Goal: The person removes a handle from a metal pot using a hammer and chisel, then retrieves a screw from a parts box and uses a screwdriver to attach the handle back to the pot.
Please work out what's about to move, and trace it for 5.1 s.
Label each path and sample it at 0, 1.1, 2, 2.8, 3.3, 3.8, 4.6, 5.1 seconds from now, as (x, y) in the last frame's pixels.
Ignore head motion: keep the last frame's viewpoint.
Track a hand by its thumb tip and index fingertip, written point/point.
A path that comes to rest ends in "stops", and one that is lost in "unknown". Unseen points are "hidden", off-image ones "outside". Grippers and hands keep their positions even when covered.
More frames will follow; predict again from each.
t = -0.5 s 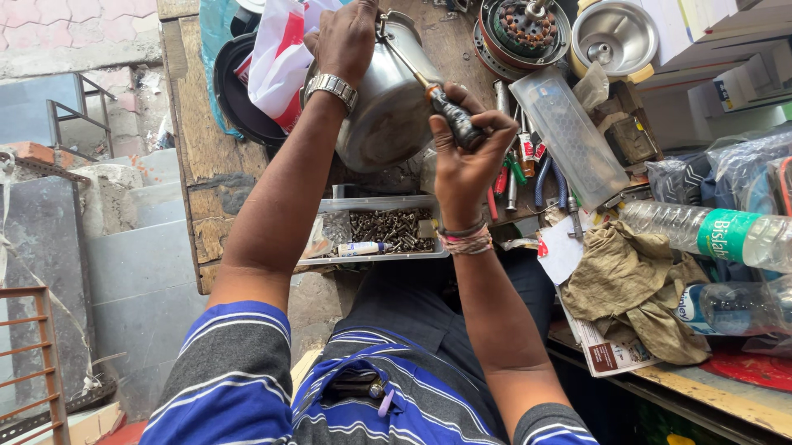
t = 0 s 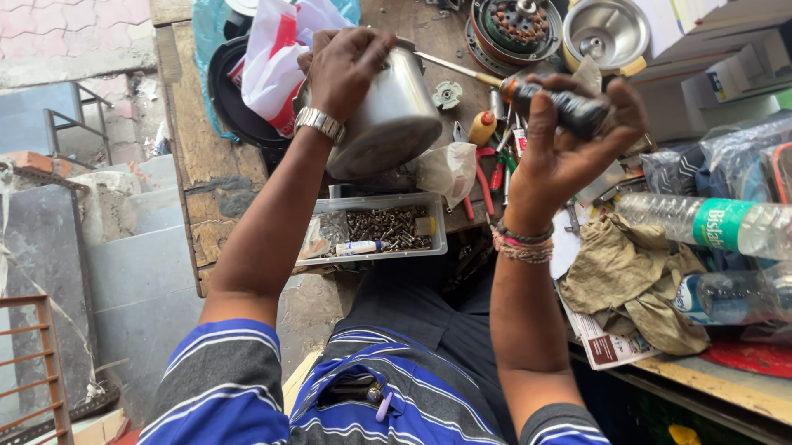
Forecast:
aluminium pressure cooker pot: (377, 109) (387, 121) (396, 116) (399, 122) (391, 130) (401, 138) (378, 145) (378, 145)
black-handled screwdriver: (517, 90) (485, 48) (473, 34) (477, 48) (535, 142) (564, 188) (536, 185) (536, 185)
left hand: (385, 44)/(382, 44) (423, 88)/(419, 77) (412, 92)/(411, 80) (415, 92)/(414, 77) (409, 89)/(406, 76) (403, 97)/(391, 91) (443, 255)/(438, 203) (340, 187)/(323, 190)
right hand: (538, 97)/(602, 85) (496, 20)/outside outside/(495, 10) (483, 30)/(493, 9) unknown

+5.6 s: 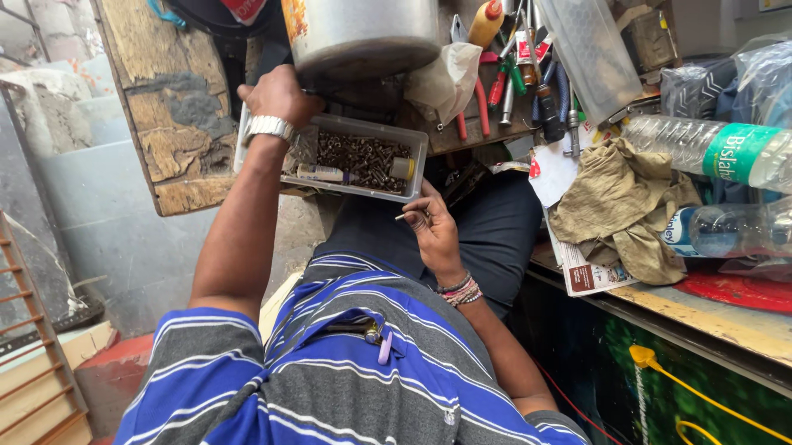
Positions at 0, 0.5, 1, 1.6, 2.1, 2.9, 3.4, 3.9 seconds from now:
clear plastic box of screws: (334, 156) (332, 150) (328, 140) stops
black pot handle: (270, 59) (222, 58) (364, 94) (482, 40) (503, 44) (493, 27) (530, 25) outside
small metal screw: (402, 216) (439, 203) (427, 156) (530, 119) (537, 103) (504, 120) hidden hidden
left hand: (317, 103)/(295, 88) (182, 65)/(174, 25) (339, 86)/(345, 64) (393, 59)/(427, 57) (417, 74)/(432, 60) (413, 60)/(426, 43) (442, 49)/(459, 37) unknown
right hand: (407, 212)/(406, 209) (422, 190)/(418, 187) (432, 158)/(438, 147) (445, 100)/(452, 90) (450, 97)/(460, 93) (447, 107)/(446, 83) (453, 100)/(470, 74) (485, 4)/outside

